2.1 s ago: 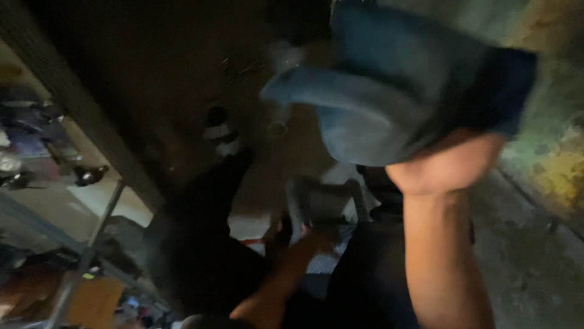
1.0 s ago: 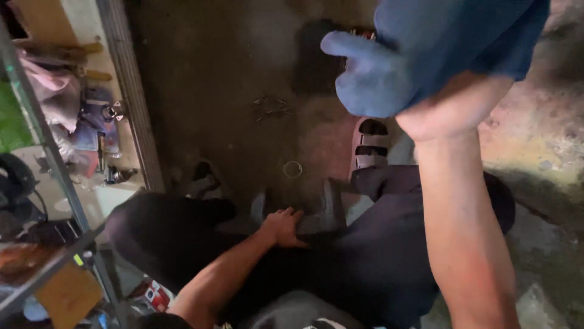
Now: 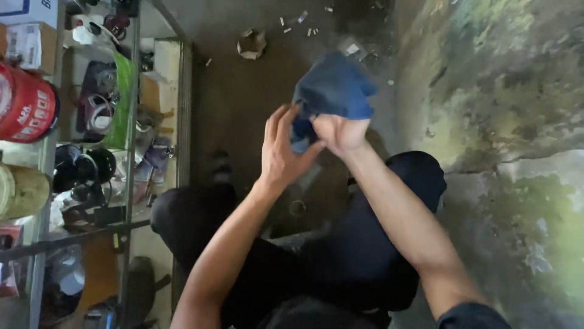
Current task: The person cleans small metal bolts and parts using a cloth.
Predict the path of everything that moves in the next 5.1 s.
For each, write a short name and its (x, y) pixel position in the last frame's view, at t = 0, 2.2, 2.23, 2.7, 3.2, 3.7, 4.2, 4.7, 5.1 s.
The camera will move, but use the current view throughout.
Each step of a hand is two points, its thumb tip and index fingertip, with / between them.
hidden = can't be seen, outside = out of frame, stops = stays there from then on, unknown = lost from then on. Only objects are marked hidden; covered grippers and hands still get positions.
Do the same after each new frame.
blue cloth glove: (333, 91) (357, 70) (358, 70) (393, 78) (378, 73) (355, 64) (344, 56) (300, 84) (296, 66)
thin metal bit: hidden hidden hidden hidden hidden (277, 132) (288, 61) (285, 70) (281, 61)
right hand: (363, 87)/(337, 68) (374, 84)/(363, 89) (380, 82)/(369, 87) (442, 70)/(431, 76) unknown

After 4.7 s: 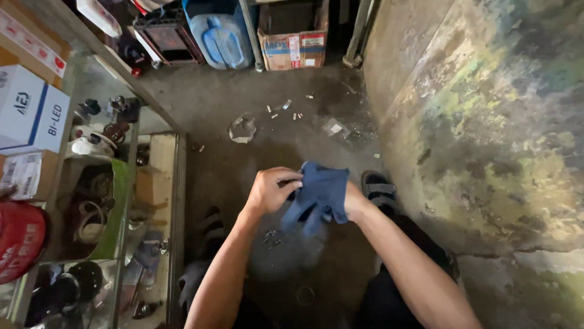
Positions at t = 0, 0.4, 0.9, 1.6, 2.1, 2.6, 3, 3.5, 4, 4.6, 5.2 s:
blue cloth glove: (318, 195) (318, 179) (324, 171) (327, 170) (327, 171) (320, 177) (313, 193) (317, 195) (318, 199) (329, 190) (325, 194)
thin metal bit: (298, 182) (294, 173) (298, 171) (312, 175) (307, 179) (299, 175) (292, 180) (283, 186) (291, 201) (298, 189) (300, 196)
left hand: (299, 184)/(301, 176) (293, 173)/(293, 167) (292, 173)/(293, 169) (306, 180)/(309, 180) (308, 187)/(302, 179) (302, 180)/(300, 178) (295, 174)/(297, 167) (287, 185)/(289, 179) (297, 201)/(295, 193) (290, 194)/(291, 190) (298, 201)/(301, 197)
right hand: (312, 181)/(305, 180) (300, 165)/(301, 178) (308, 168)/(308, 163) (319, 156)/(317, 152) (312, 175)/(314, 172) (310, 172)/(308, 165) (306, 178)/(304, 179) (309, 186)/(302, 184) (309, 193)/(305, 194) (321, 190)/(318, 184) (318, 190)/(313, 186)

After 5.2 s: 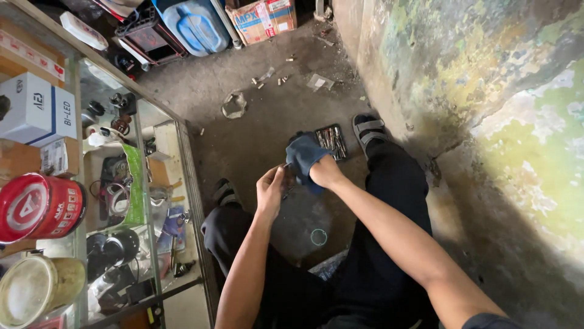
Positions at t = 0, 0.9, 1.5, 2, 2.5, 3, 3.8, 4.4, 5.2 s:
blue cloth glove: (306, 158) (305, 163) (297, 170) (296, 182) (293, 174) (292, 173) (295, 181) (293, 184) (291, 176)
thin metal bit: (286, 166) (281, 165) (287, 167) hidden hidden hidden (277, 172) (276, 173) (272, 176)
left hand: (284, 171)/(287, 167) (279, 170)/(283, 174) (285, 174)/(288, 178) (279, 176)/(277, 172) (284, 182)/(283, 185) (292, 188)/(286, 193) (276, 175)/(287, 188) (277, 176)/(278, 172) (269, 178)/(269, 174)
right hand: (297, 155)/(293, 153) (304, 151)/(299, 155) (292, 159)/(290, 166) (298, 171)/(297, 170) (297, 173)/(304, 177) (297, 176)/(305, 178) (293, 178)/(289, 178) (294, 181)/(294, 183) (291, 183)/(287, 180)

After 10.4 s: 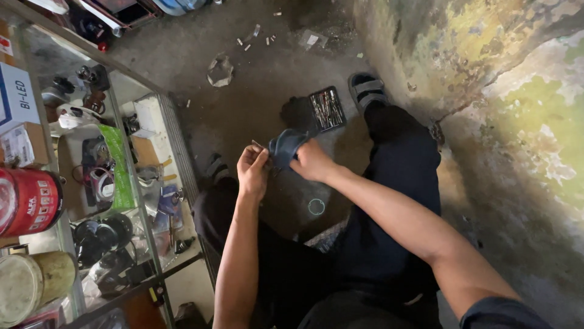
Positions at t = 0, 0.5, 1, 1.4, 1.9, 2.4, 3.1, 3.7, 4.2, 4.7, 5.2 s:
blue cloth glove: (286, 147) (288, 145) (284, 142) (290, 139) (288, 144) (289, 135) (287, 146) (288, 148) (287, 148) (281, 146) (282, 158)
thin metal bit: (259, 145) (264, 148) (274, 154) (281, 154) (279, 153) (279, 151) (275, 145) (278, 142) (276, 141) (268, 147) (262, 147)
left hand: (265, 150)/(260, 152) (266, 153)/(263, 153) (277, 158)/(270, 153) (280, 156)/(280, 155) (281, 155)/(287, 163) (281, 153)/(280, 153) (273, 153)/(282, 166) (276, 154)/(284, 163) (274, 152)/(283, 165) (267, 151)/(280, 161) (264, 151)/(266, 143)
right hand: (290, 161)/(284, 154) (294, 153)/(289, 146) (281, 148)/(278, 147) (286, 146)/(288, 146) (284, 148)/(279, 146) (288, 142)/(288, 138) (285, 145)/(281, 144) (288, 136)/(283, 141) (292, 136)/(285, 140) (280, 146)/(275, 147) (278, 155)/(270, 157)

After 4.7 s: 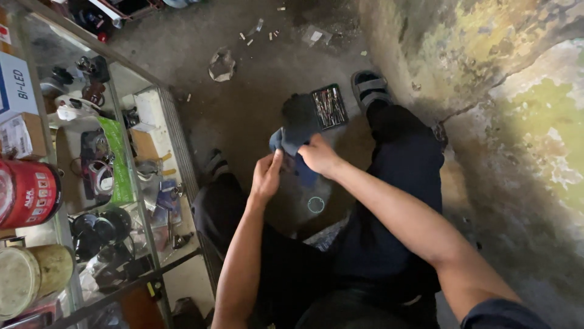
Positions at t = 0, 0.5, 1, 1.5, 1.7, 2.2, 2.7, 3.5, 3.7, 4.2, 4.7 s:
blue cloth glove: (292, 147) (292, 159) (288, 153) (287, 156) (289, 152) (292, 149) (299, 153) (295, 151) (287, 154) (289, 154) (298, 163)
thin metal bit: (279, 147) (274, 146) (272, 145) (269, 146) (270, 143) (276, 148) (285, 156) (267, 150) (265, 147) (263, 146) (268, 148)
left hand: (278, 150)/(289, 162) (275, 151)/(278, 143) (269, 148)/(271, 144) (265, 146)/(266, 142) (268, 146)/(268, 140) (272, 151)/(269, 145) (281, 158)/(278, 152) (254, 145)/(257, 138) (255, 145)/(256, 137) (268, 149)/(266, 140) (271, 148)/(275, 144)
right hand: (291, 147)/(286, 147) (289, 155)/(280, 156) (290, 156)/(284, 153) (291, 158)/(287, 157) (296, 156)/(291, 155) (293, 149)/(289, 151) (295, 151)/(289, 147) (296, 151)/(289, 148) (293, 161)/(286, 160) (294, 157)/(291, 154) (301, 146)/(295, 147)

